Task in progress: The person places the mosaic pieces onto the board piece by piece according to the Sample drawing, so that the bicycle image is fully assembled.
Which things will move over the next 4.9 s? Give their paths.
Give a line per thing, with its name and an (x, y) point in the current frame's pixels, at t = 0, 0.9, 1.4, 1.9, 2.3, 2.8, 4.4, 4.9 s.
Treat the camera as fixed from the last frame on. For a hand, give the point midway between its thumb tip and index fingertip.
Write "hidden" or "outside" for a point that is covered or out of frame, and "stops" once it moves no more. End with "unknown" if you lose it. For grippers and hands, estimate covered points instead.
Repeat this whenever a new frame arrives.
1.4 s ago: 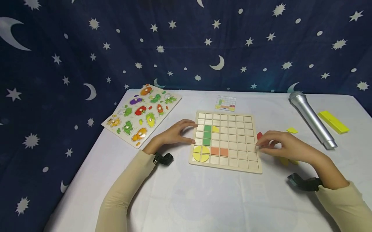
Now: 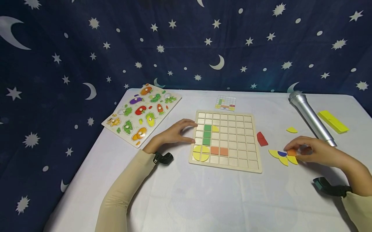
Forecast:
orange square tile: (292, 153) (285, 149) (275, 148) (261, 151) (253, 150) (240, 153) (233, 153) (233, 153)
right hand: (294, 156) (287, 151) (276, 152) (261, 154) (252, 154) (241, 156) (246, 152) (259, 147)

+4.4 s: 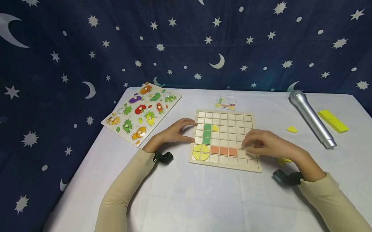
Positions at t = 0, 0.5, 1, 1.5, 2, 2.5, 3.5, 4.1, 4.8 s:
right hand: (247, 151) (259, 146) (260, 143) (266, 141) (268, 143) (267, 141) (265, 139) (266, 140) (261, 143)

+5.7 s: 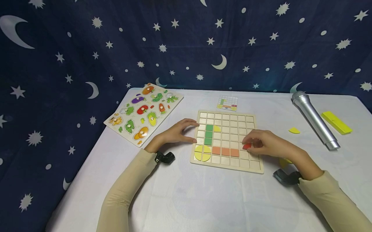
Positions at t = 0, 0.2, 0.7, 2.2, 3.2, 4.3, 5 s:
red square tile: hidden hidden hidden (266, 145) (259, 147) (253, 147) (253, 147)
right hand: (247, 149) (247, 150) (246, 150) (266, 148) (259, 151) (256, 150) (269, 154)

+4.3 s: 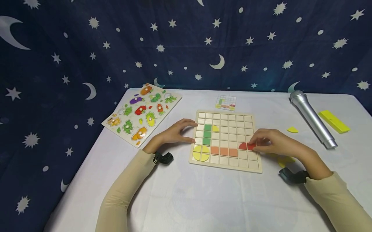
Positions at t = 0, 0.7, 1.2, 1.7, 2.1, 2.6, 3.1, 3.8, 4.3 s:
yellow quarter-circle tile: hidden (269, 152) (268, 151) (269, 151) (268, 151) (267, 149) (260, 150) (248, 155) (244, 155)
right hand: (254, 149) (267, 153) (270, 154) (270, 151) (270, 153) (269, 152) (262, 153) (250, 160) (248, 160)

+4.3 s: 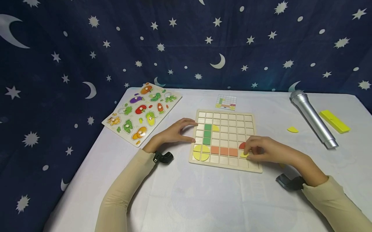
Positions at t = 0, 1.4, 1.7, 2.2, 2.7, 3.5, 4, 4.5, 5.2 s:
yellow quarter-circle tile: (293, 130) (293, 130) (293, 130) (293, 130) (294, 130) (286, 135) (288, 139) (286, 140) (274, 147)
right hand: (248, 160) (265, 155) (276, 153) (288, 141) (291, 135) (286, 137) (288, 140) (287, 142) (274, 151)

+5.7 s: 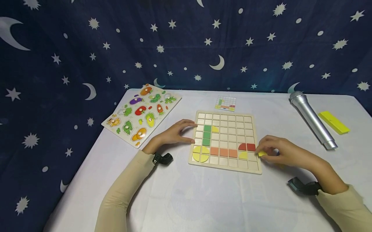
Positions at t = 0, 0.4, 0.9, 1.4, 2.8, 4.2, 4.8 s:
yellow quarter-circle tile: (262, 153) (255, 157) (252, 156) stops
yellow quarter-circle tile: hidden hidden hidden hidden (281, 163) (270, 155) (264, 157)
right hand: (261, 158) (255, 162) (257, 161) (256, 161) (282, 165) (271, 158) (266, 160)

